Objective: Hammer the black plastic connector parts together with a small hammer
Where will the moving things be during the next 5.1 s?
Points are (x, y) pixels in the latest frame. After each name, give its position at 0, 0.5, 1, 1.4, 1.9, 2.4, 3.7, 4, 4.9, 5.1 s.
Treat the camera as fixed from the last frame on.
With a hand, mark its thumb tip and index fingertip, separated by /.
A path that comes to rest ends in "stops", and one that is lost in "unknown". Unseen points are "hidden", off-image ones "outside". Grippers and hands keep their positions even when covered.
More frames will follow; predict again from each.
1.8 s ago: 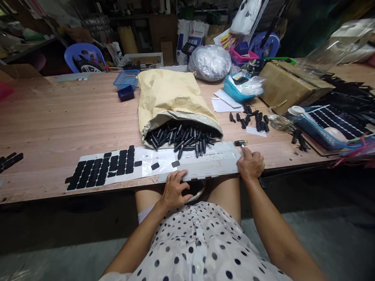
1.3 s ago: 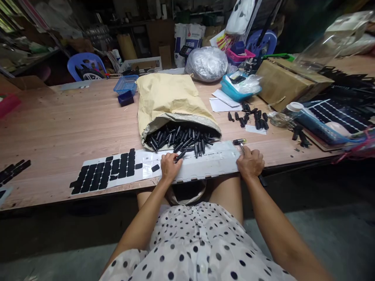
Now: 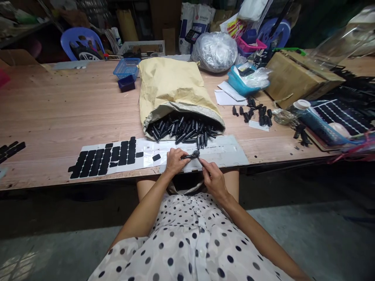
small hammer: (200, 160) (245, 144) (241, 141) (241, 141) (239, 141) (242, 142) (201, 154) (203, 153) (235, 147) (245, 146)
black plastic connector: (189, 157) (192, 156) (190, 175) hidden hidden hidden hidden hidden hidden hidden
black plastic connector: hidden hidden hidden hidden (203, 134) (187, 152) (189, 154) (189, 154) (190, 149) (189, 149)
left hand: (188, 159)/(189, 157) (186, 161)/(187, 154) (185, 180)/(189, 176) (203, 143)/(200, 141) (204, 138)/(203, 135) (188, 155)/(189, 152) (189, 157)/(190, 154) (189, 157)/(190, 154) (185, 147)/(184, 155) (185, 146)/(183, 155)
right hand: (205, 166)/(197, 158) (247, 150)/(244, 143) (242, 148)/(241, 142) (241, 148)/(240, 142) (239, 148)/(239, 142) (242, 148)/(241, 142) (205, 163)/(198, 154) (207, 160)/(200, 152) (233, 152)/(233, 145) (240, 148)/(241, 141)

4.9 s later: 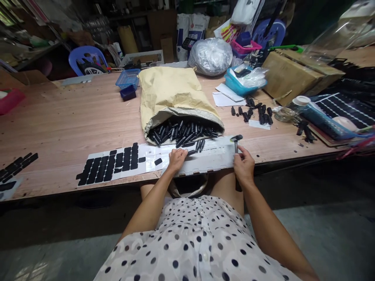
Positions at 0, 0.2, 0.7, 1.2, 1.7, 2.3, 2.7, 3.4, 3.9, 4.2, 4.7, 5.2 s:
small hammer: (236, 148) (247, 146) (248, 145) (249, 146) (220, 151) (197, 162) (203, 157) (240, 141) (239, 140) (239, 141) (239, 141) (213, 151)
black plastic connector: (191, 152) (191, 153) (189, 152) (190, 153) (190, 159) (188, 159) (189, 159) (192, 181) hidden hidden hidden hidden
black plastic connector: hidden hidden hidden hidden hidden hidden hidden hidden (177, 144) (176, 145) (189, 158) (192, 156)
left hand: (187, 151)/(186, 159) (186, 150)/(185, 159) (185, 149)/(186, 159) (186, 153)/(187, 158) (190, 162)/(191, 158) (190, 161)/(191, 159) (190, 161)/(191, 159) (190, 183)/(193, 179) (177, 147)/(179, 145) (175, 148)/(176, 147) (186, 162)/(188, 158) (190, 158)/(191, 156)
right hand: (235, 153)/(234, 146) (242, 148)/(243, 142) (244, 149)/(245, 142) (245, 149)/(246, 142) (222, 161)/(221, 148) (204, 170)/(195, 160) (211, 165)/(203, 155) (241, 147)/(239, 141) (239, 147)/(239, 141) (240, 147)/(239, 142) (241, 146)/(239, 141) (216, 157)/(211, 148)

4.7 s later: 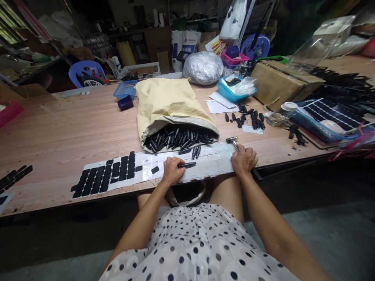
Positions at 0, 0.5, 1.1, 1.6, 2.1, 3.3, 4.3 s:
small hammer: (236, 146) (210, 157) (197, 163) (224, 147) (235, 145) (234, 145) (195, 163)
black plastic connector: (185, 151) (185, 151) (185, 151) (185, 151) (185, 151) (184, 155) (185, 163)
left hand: (184, 168)/(186, 164) (188, 165)/(189, 162) (189, 165)/(190, 163) (189, 165)/(190, 162) (189, 170)/(190, 167) (183, 157)/(184, 156) (187, 165)/(189, 163)
right hand: (237, 151)/(236, 146) (213, 163)/(208, 154) (201, 171)/(194, 161) (227, 154)/(223, 146) (236, 150)/(234, 145) (235, 150)/(233, 145) (200, 170)/(193, 162)

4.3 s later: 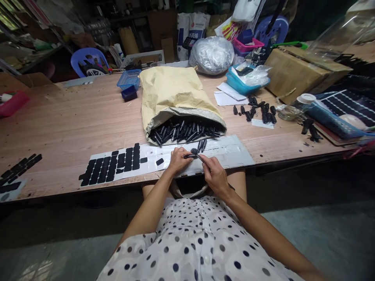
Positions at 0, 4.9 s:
small hammer: (199, 157) (244, 139)
left hand: (191, 159)/(193, 156) (133, 226)/(145, 229)
right hand: (204, 164)/(197, 155) (244, 143)/(245, 138)

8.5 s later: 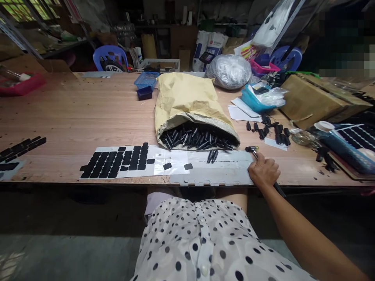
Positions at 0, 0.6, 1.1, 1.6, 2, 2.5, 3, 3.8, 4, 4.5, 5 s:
small hammer: (255, 155) (254, 157) (254, 157) (254, 157) (253, 158) (254, 159) (238, 163) (211, 167) (216, 164) stops
black plastic connector: hidden hidden hidden (166, 145) (169, 140) (197, 165) (197, 167) (199, 167) stops
right hand: (255, 162)/(256, 156) (254, 162)/(254, 157) (254, 162)/(254, 156) (252, 162)/(253, 157) (252, 163)/(252, 157) (254, 163)/(254, 159) (239, 168)/(232, 165) (219, 174)/(209, 164) (220, 172)/(212, 163) stops

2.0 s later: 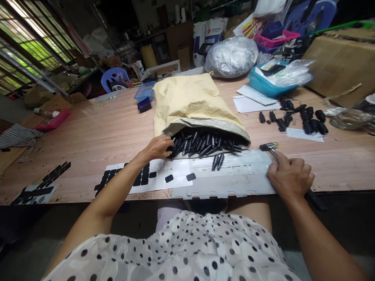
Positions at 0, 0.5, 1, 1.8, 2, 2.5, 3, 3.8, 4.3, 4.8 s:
small hammer: (274, 154) (276, 155) (250, 165) (217, 173) (223, 169) (225, 170) (222, 168) (220, 169) (237, 167) (234, 171)
black plastic connector: (171, 148) (205, 171) (204, 172) (206, 172) (208, 172) (206, 171) (206, 169) (207, 171) stops
left hand: (168, 150)/(172, 149) (206, 173)/(207, 169) (204, 174)/(206, 171) (207, 177)/(208, 173) (207, 177)/(208, 173) (205, 173)/(209, 171) (204, 171)/(207, 170) (206, 174)/(210, 171) (205, 176)/(207, 173) (204, 177)/(206, 173)
right hand: (273, 160)/(273, 153) (275, 160)/(276, 154) (251, 173)/(243, 168) (227, 181)/(215, 170) (229, 179)/(218, 168) (231, 178)/(221, 167) (228, 179)/(219, 167) (228, 182)/(215, 167) (241, 176)/(232, 163) (239, 179)/(229, 167)

